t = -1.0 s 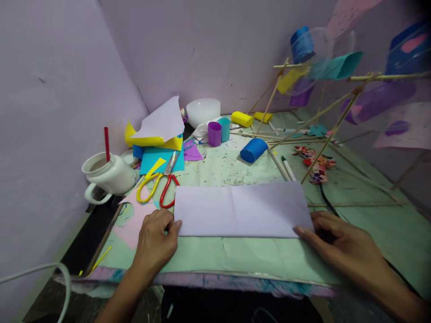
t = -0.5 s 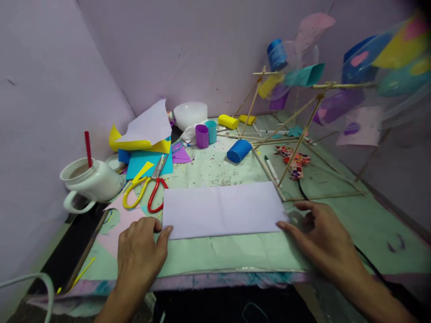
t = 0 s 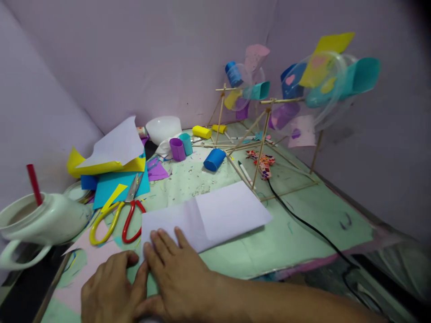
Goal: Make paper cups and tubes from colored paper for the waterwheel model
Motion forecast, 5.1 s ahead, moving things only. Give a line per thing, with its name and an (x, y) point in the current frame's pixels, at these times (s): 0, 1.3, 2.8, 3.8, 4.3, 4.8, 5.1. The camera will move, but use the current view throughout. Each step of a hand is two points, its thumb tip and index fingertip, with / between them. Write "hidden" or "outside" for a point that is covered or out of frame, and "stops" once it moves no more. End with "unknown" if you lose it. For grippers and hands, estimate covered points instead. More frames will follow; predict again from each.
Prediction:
folded lavender paper: (203, 220) (220, 243) (210, 234) (186, 177) (197, 193) (199, 202) (199, 205)
left hand: (143, 260)/(136, 262) (145, 258)/(136, 236) (147, 257)/(131, 289) (190, 227)/(159, 196) (187, 206)/(188, 196) (177, 198)/(186, 204) (182, 202)/(188, 205)
right hand: (133, 310)/(145, 244) (277, 229)/(278, 234) (260, 199)/(260, 203) (194, 170)/(188, 175) (213, 179)/(212, 178) (205, 209)/(205, 203) (205, 212)/(205, 206)

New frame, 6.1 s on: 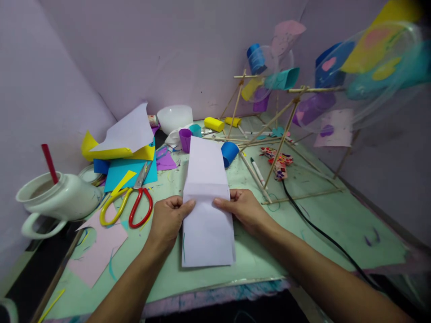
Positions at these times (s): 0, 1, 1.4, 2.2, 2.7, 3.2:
folded lavender paper: (207, 199) (215, 192) (215, 189) (198, 220) stops
left hand: (198, 201)/(190, 210) (212, 223)/(207, 231) (196, 250)/(188, 250) unknown
right hand: (213, 202)/(212, 201) (221, 192)/(221, 192) (222, 190)/(223, 190) (207, 229)/(207, 227) (209, 234)/(216, 232) unknown

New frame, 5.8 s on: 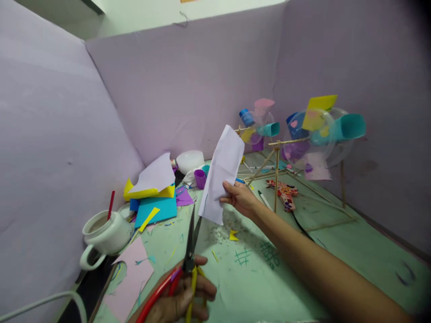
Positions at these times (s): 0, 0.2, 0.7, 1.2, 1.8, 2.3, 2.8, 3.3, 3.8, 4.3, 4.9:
folded lavender paper: (222, 174) (216, 166) (214, 169) (214, 169) (214, 167) (210, 168) (211, 166) (210, 168) (209, 168) (211, 166) (206, 170)
scissors with red and yellow handles: (187, 269) (189, 238) (191, 227) (193, 229) (192, 229) (190, 229) (189, 228) (188, 229) (189, 227) stops
left hand: (199, 278)/(204, 256) (200, 249)/(206, 236) (199, 237)/(205, 225) (200, 236)/(204, 224) (202, 238)/(204, 228) (193, 229)/(201, 225) (201, 239)/(200, 224) (195, 229)/(201, 224) (199, 242)/(200, 222) (197, 239)/(199, 223) (199, 231)/(202, 225)
right hand: (221, 183)/(220, 182) (216, 175)/(216, 175) (214, 177)/(216, 178) (215, 176)/(215, 177) (214, 176)/(216, 176) (211, 176)/(213, 176) (211, 177)/(211, 176) (208, 179)/(209, 178) (208, 179)/(209, 178) (209, 178)/(211, 178) (204, 184)/(205, 186)

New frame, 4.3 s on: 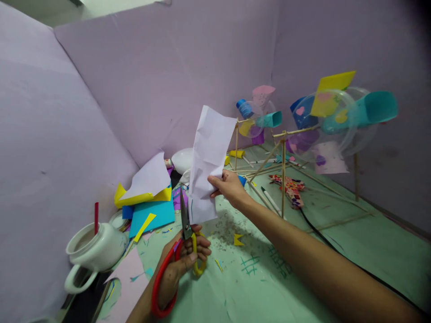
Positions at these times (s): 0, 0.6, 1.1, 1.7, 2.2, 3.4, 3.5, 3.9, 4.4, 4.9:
folded lavender paper: (209, 165) (204, 170) (205, 169) (203, 172) (202, 173) (197, 179) (197, 179) (194, 183) (192, 185) (191, 187)
scissors with red and yellow handles: (185, 240) (186, 238) (182, 237) (184, 232) (182, 235) (180, 234) (180, 234) (178, 233) stops
left hand: (198, 253)/(199, 231) (198, 243)/(202, 234) (195, 240)/(196, 243) (199, 239)/(205, 232) (197, 240)/(194, 242) (194, 239)/(192, 238) (194, 240)/(193, 235) (193, 242)/(193, 219) (192, 238)/(190, 228) (190, 246)/(193, 222)
right hand: (208, 178)/(209, 178) (202, 186)/(204, 187) (204, 184)/(206, 185) (202, 189)/(207, 191) (204, 189)/(205, 189) (202, 192)/(208, 195) (202, 192)/(208, 195) (201, 197)/(208, 200) stops

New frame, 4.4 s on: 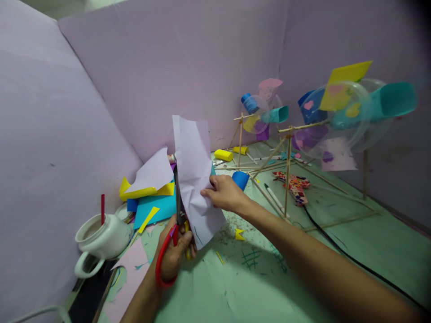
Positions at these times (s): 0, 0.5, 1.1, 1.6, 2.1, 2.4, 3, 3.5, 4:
folded lavender paper: (195, 179) (194, 182) (192, 183) (192, 175) (196, 174) (201, 169) (229, 217) stops
scissors with red and yellow handles: (180, 225) (177, 224) (177, 225) (175, 229) (174, 231) (170, 233) (161, 231) stops
left hand: (194, 231)/(192, 221) (193, 238)/(195, 215) (191, 227)/(189, 216) (185, 237)/(184, 220) (181, 234)/(183, 221) (178, 237)/(181, 223) (169, 236)/(168, 221) (222, 279)/(234, 259) (222, 260)/(229, 260)
right hand: (202, 191)/(211, 194) (203, 193)/(209, 196) (201, 195)/(208, 198) (212, 180)/(222, 185) (217, 171)/(229, 179) (224, 163)/(229, 170) (243, 214)/(245, 222) (259, 290)/(240, 247) (256, 256)/(252, 260)

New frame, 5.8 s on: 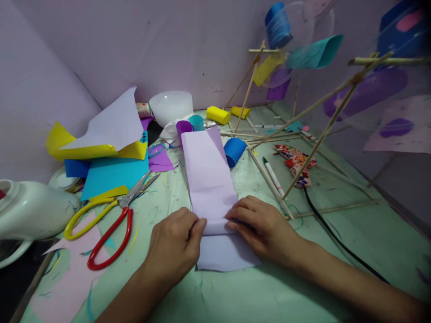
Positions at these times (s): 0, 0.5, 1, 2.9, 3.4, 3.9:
folded lavender paper: (211, 193) (211, 192) (210, 192) (207, 189) (188, 178) (203, 176)
left hand: (203, 220)/(196, 237) (202, 241)/(211, 232) (204, 257)/(216, 247) (191, 203)/(191, 207) (180, 205)/(188, 199) (178, 216)/(191, 204)
right hand: (230, 224)/(226, 222) (229, 209)/(224, 209) (227, 219)/(220, 205) (220, 192)/(216, 190) (255, 170)/(245, 176) (258, 199)/(239, 192)

